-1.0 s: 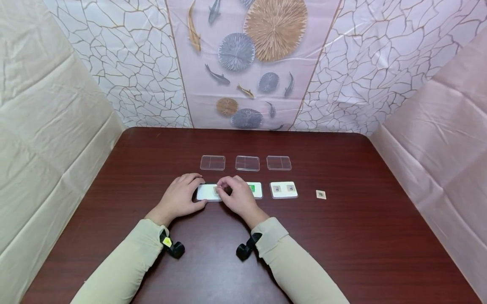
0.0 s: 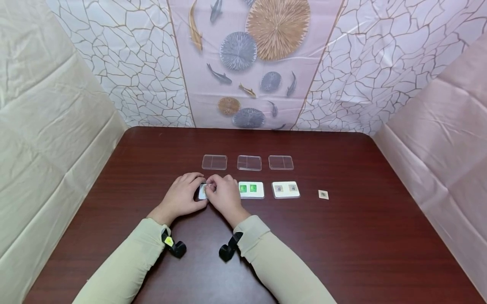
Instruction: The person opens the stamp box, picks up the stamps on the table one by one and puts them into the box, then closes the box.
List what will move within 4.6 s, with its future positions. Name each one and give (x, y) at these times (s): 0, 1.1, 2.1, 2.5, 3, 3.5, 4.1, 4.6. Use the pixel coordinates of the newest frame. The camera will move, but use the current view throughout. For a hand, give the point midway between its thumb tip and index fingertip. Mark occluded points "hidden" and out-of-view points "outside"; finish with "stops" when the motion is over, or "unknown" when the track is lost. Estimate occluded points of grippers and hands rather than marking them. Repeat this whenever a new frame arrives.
small beige stamp with brown picture: (323, 194) (323, 194) (327, 196) (326, 187) (282, 181) (253, 183) (230, 187) (218, 189)
right hand: (213, 184) (288, 178) (329, 194) (325, 182) (286, 179) (257, 181) (235, 185) (223, 189)

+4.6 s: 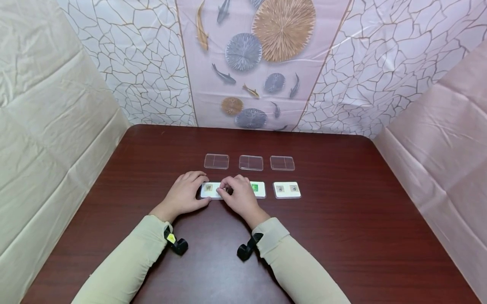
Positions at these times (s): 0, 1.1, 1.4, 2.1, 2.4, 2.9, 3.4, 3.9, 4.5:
left hand: (214, 189) (215, 189) (215, 189) (215, 189) (214, 189) (214, 189) (215, 189) (216, 189) (239, 190)
right hand: (225, 188) (226, 188) (226, 188) (227, 184) (234, 179) (260, 164) (261, 163) (259, 162) (257, 165)

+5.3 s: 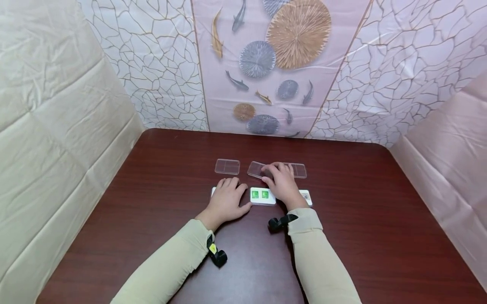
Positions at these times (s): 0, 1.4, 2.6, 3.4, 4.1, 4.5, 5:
clear plastic box lid: (259, 171) (260, 181) (260, 191) (263, 195) stops
right hand: (267, 174) (268, 186) (269, 193) (270, 194) stops

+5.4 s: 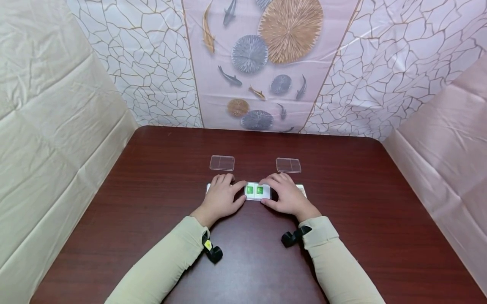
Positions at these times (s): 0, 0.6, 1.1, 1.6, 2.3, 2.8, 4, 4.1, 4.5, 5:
left hand: (251, 189) (250, 187) (253, 190) (257, 191) stops
right hand: (265, 191) (274, 180) (292, 171) (298, 169) (299, 170) (299, 171) (300, 168) (300, 167) (298, 166) (296, 165)

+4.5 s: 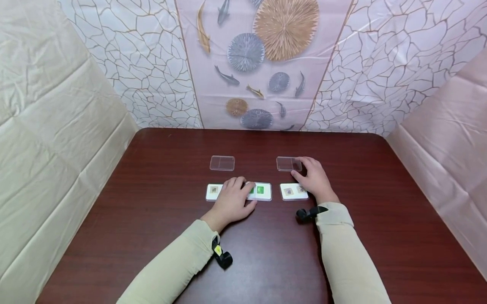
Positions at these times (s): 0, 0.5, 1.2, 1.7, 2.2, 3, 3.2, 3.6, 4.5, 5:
clear plastic box lid: (289, 164) (288, 164) (288, 164) (291, 172) (292, 183) (293, 190) stops
left hand: (260, 192) (260, 192) (260, 192) (260, 192) (260, 193) (272, 191) (282, 191) (286, 193) stops
right hand: (298, 165) (296, 163) (296, 164) (300, 171) (301, 184) (303, 189) (302, 189) stops

